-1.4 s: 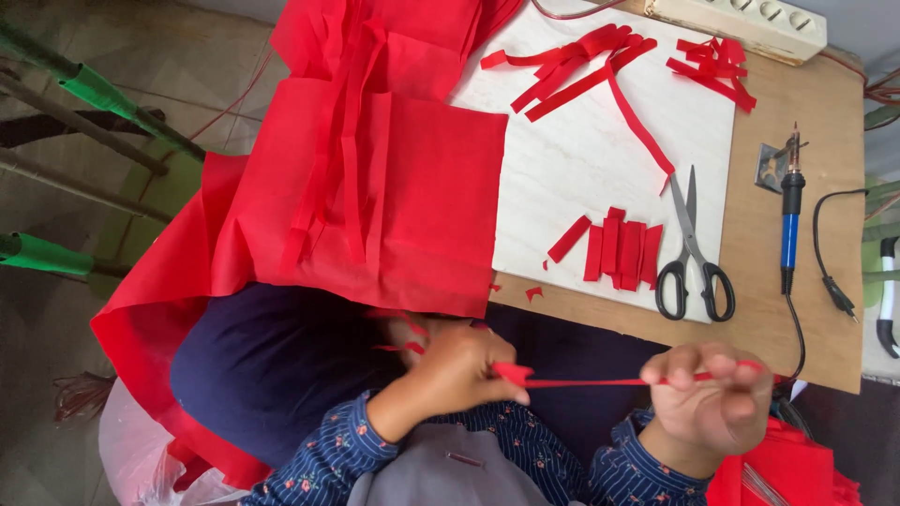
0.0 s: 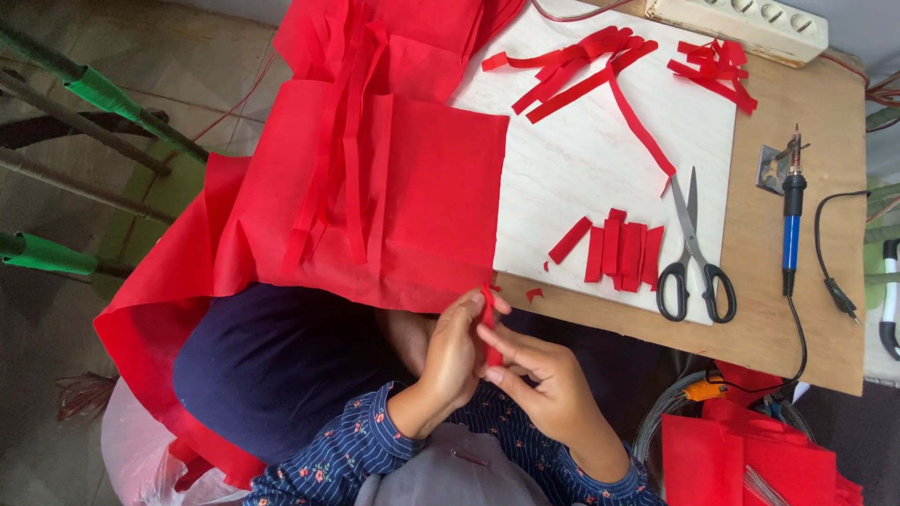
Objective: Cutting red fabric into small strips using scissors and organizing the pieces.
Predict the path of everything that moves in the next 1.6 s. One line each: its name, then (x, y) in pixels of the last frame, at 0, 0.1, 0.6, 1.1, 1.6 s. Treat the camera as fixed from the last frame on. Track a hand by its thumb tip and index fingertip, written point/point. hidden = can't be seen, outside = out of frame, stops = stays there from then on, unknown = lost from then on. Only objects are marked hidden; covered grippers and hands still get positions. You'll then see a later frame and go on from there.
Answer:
red fabric strip: (489, 326) (476, 323) (500, 307) (512, 301) (520, 284)
left hand: (477, 296)/(502, 310) (463, 285)/(493, 297) (498, 317)/(507, 272) (506, 325)/(521, 282) (525, 291)/(541, 292)
right hand: (489, 374)/(482, 330) (487, 389)/(474, 355) (491, 322)/(495, 307) (524, 280)/(523, 291) (532, 282)/(535, 280)

